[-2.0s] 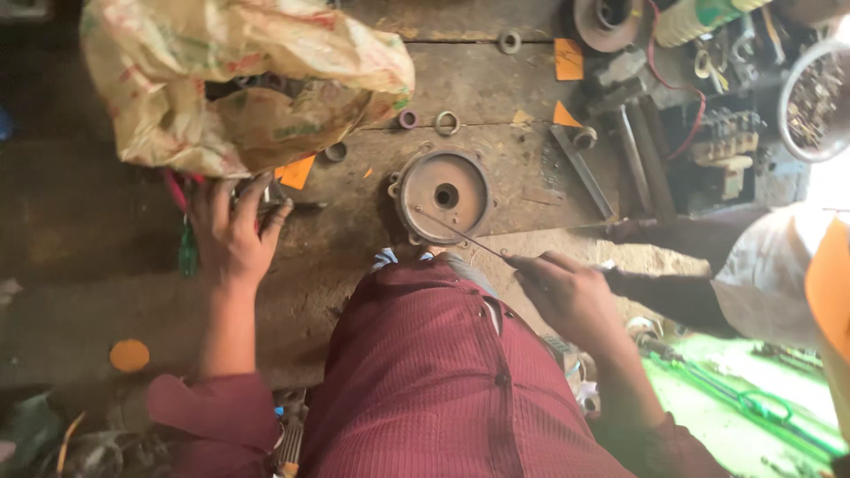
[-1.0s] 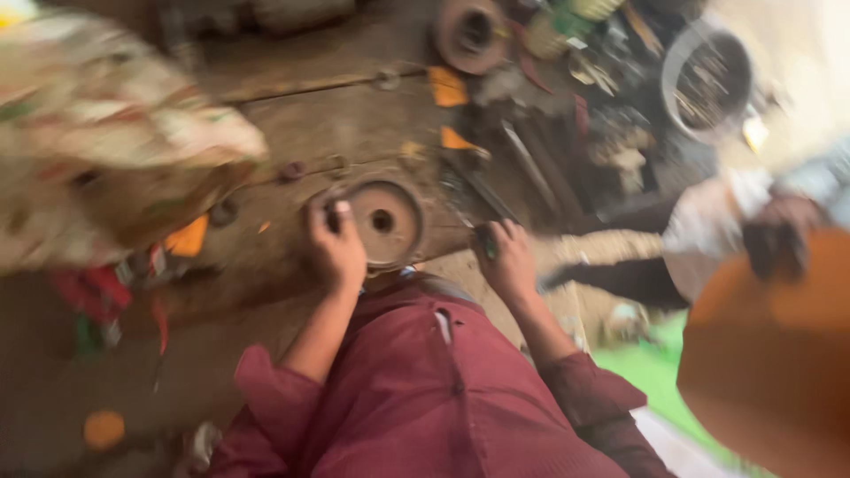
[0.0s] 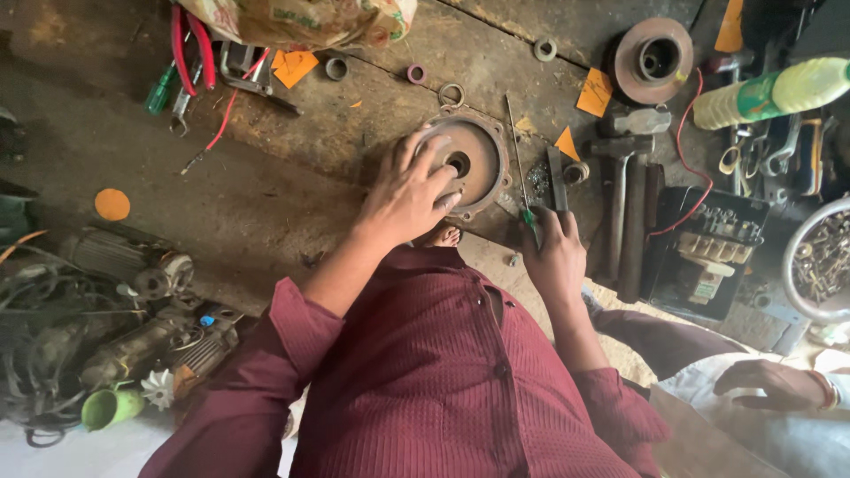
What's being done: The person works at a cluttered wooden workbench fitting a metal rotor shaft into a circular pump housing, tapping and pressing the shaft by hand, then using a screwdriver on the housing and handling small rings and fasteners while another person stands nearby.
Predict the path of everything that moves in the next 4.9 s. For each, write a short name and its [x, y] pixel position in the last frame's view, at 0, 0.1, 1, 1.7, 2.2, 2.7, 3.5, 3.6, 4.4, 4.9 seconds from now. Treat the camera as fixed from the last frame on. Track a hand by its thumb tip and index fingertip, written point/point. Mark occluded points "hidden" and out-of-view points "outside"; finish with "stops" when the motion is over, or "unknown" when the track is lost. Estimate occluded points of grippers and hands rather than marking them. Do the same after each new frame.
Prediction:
round rusty pump housing: [458, 165] [457, 165] [458, 169] [460, 174] [463, 175] [460, 183] [448, 182] [445, 180] [442, 166] [442, 166]
small purple ring: [416, 73] [416, 73] [416, 73] [416, 73] [416, 73] [416, 73] [416, 73] [416, 73] [445, 68] [463, 66]
small dark piece of sandpaper: [449, 194] [447, 194] [370, 154] [342, 159] [363, 160] hidden hidden hidden hidden hidden
left hand: [458, 197]/[451, 172] [454, 201]/[450, 177] [387, 157]/[388, 141] [356, 166]/[363, 153] [375, 167]/[380, 152] [425, 156]/[429, 129] [416, 156]/[420, 138] [412, 158]/[417, 136] [433, 111]/[448, 66] [481, 86]/[479, 58]
right hand: [524, 225]/[533, 210] [528, 236]/[537, 221] [485, 216]/[501, 178] [446, 196]/[457, 172] [492, 204]/[505, 188] [496, 219]/[505, 207] [484, 216]/[492, 204] [480, 211]/[494, 200] [464, 274]/[473, 261] [454, 277]/[466, 265]

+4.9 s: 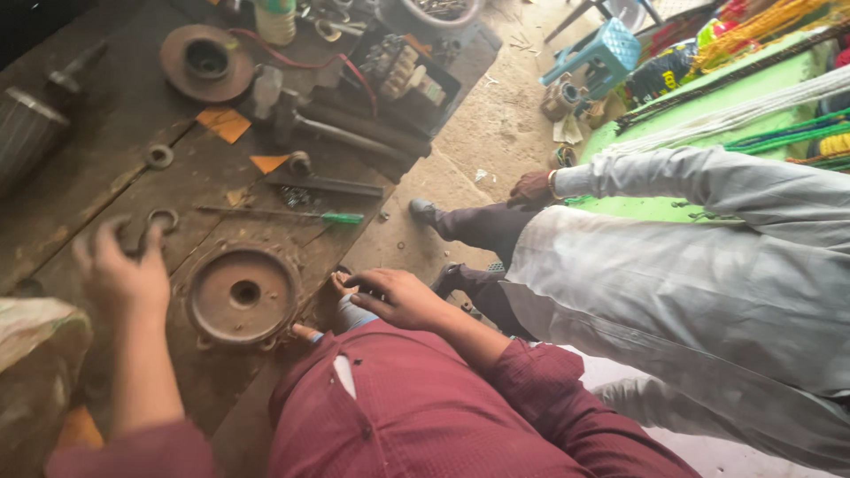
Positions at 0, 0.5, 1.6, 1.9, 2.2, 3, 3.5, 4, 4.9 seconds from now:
small dark piece of sandpaper: hidden [164, 408] [232, 422] [242, 433] [233, 420] [201, 386] hidden hidden [165, 416]
left hand: [162, 229]/[128, 224] [177, 395]/[165, 384] [241, 404]/[226, 400] [249, 413]/[234, 408] [237, 398]/[223, 394] [208, 369]/[191, 360] [287, 322]/[262, 293] [266, 321]/[234, 302] [178, 393]/[153, 382]
right hand: [355, 301]/[349, 285] [346, 257]/[340, 243] [299, 161]/[289, 139] [307, 152]/[304, 139] [327, 164]/[321, 147] [327, 256]/[347, 241] [318, 252]/[343, 242] [317, 249]/[345, 242] [325, 234]/[308, 214]

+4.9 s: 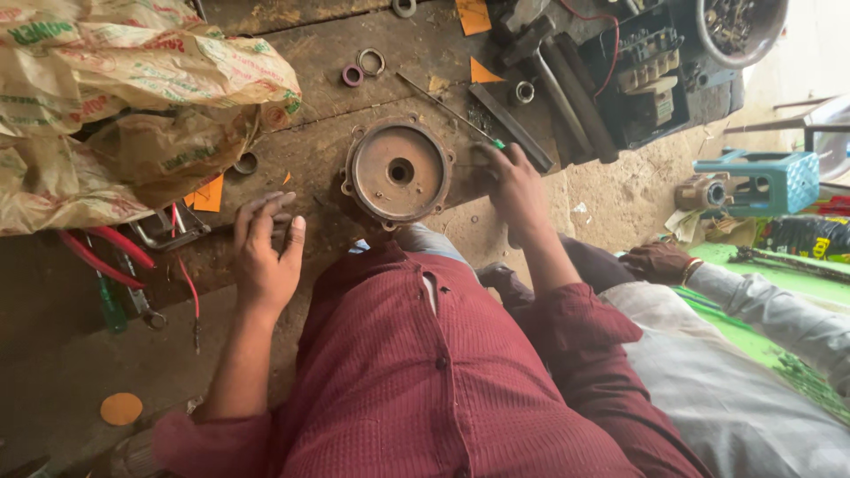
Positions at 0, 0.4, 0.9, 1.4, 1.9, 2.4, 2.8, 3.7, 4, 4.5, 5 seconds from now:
small dark piece of sandpaper: [282, 228] [319, 207] [494, 179] [476, 157] [454, 151] [448, 144] [440, 132] hidden hidden hidden hidden
left hand: [300, 218]/[289, 196] [336, 200]/[329, 178] [498, 173]/[490, 166] [406, 128]/[371, 97] [403, 137]/[368, 102] stops
right hand: [483, 172]/[482, 146] [479, 163]/[488, 150] [502, 193]/[501, 183] [473, 167]/[473, 144] [456, 160]/[455, 137] [448, 153]/[449, 129] [445, 146]/[444, 127] [444, 145]/[442, 121] [440, 139]/[439, 115] [438, 137]/[436, 116] [434, 133]/[431, 113]

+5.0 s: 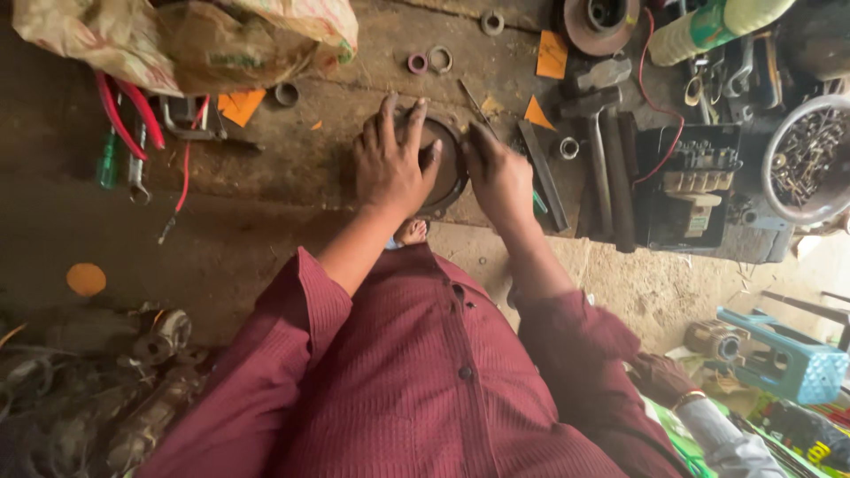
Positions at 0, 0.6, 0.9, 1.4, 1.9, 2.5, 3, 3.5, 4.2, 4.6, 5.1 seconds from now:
small dark piece of sandpaper: hidden hidden hidden hidden [465, 130] [495, 209] [483, 217] [462, 196] hidden hidden hidden
left hand: [437, 144]/[419, 99] [437, 144]/[420, 97] [439, 143]/[422, 95] [438, 143]/[422, 93] [437, 142]/[417, 95] [444, 220]/[468, 130] [445, 208]/[438, 110] [433, 173]/[436, 114] stops
right hand: [468, 151]/[474, 132] [470, 154]/[478, 139] [471, 151]/[477, 137] [467, 147]/[476, 126] [466, 142]/[470, 119] [491, 215]/[501, 198] [474, 214]/[477, 197] [453, 206]/[473, 186] [452, 186]/[474, 163] [452, 195]/[476, 172] [452, 198]/[474, 170]

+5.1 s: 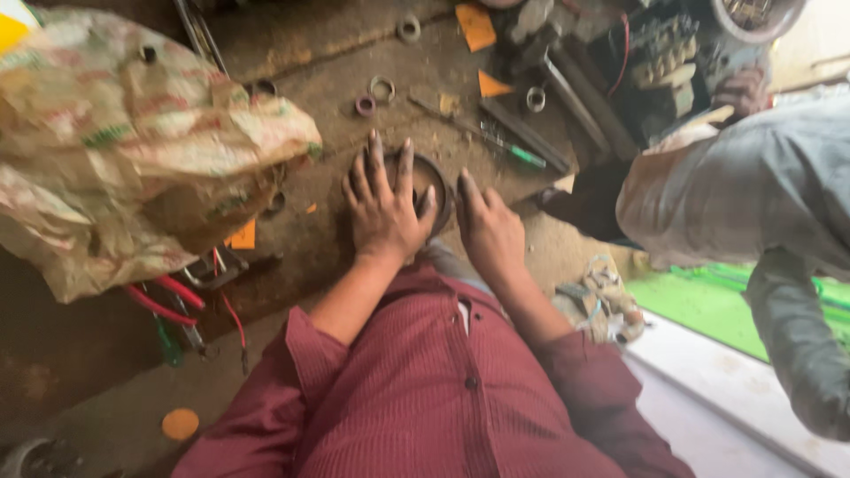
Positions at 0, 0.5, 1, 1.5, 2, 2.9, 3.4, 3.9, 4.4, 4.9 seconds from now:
round rusty pump housing: [402, 197] [401, 198] [402, 200] [404, 196] [401, 197] [417, 193] stops
left hand: [432, 190]/[407, 139] [430, 192]/[405, 140] [430, 193]/[405, 142] [432, 194]/[405, 141] [423, 256]/[452, 179] [455, 219]/[432, 144] [452, 212]/[435, 142] [450, 211]/[432, 141] [449, 213]/[433, 141] [440, 152]/[432, 131]
right hand: [458, 198]/[462, 164] [456, 198]/[461, 167] [454, 197]/[453, 157] [447, 179]/[436, 143] [494, 214]/[500, 188] [466, 209]/[479, 172] [470, 203]/[479, 164] [468, 196]/[474, 157] [464, 180]/[459, 140] [492, 208]/[502, 181]

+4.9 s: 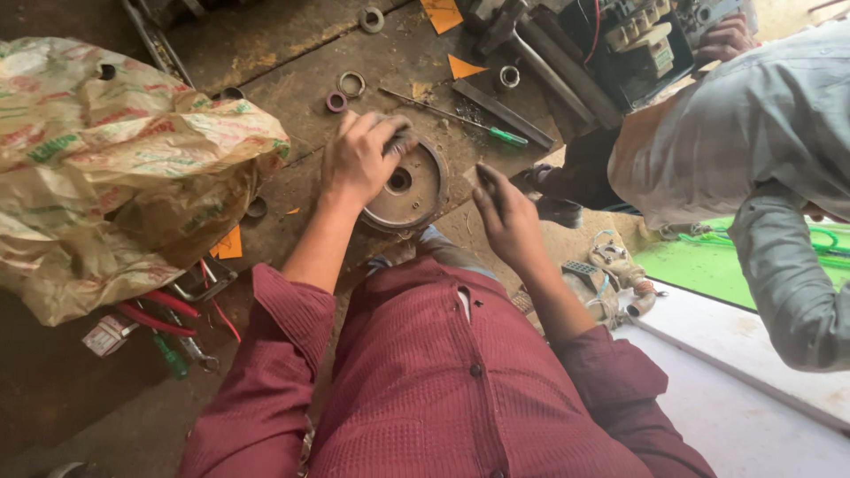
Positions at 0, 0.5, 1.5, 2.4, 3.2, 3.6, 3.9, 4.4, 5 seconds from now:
small dark piece of sandpaper: [478, 175] [446, 164] hidden [445, 151] hidden hidden hidden hidden hidden
left hand: [416, 138]/[406, 117] [381, 140]/[372, 123] [382, 138]/[371, 123] [382, 139]/[372, 122] [380, 136]/[371, 121] [380, 137]/[364, 117] [378, 139]/[349, 128] [385, 148]/[370, 128] [406, 151]/[409, 131]
right hand: [475, 190]/[482, 161] [444, 183]/[448, 149] [449, 174]/[444, 134] [451, 159]/[443, 142] [436, 155]/[429, 121] [433, 151]/[425, 118] [452, 172]/[445, 137] [432, 165]/[420, 119] [457, 207]/[453, 171]

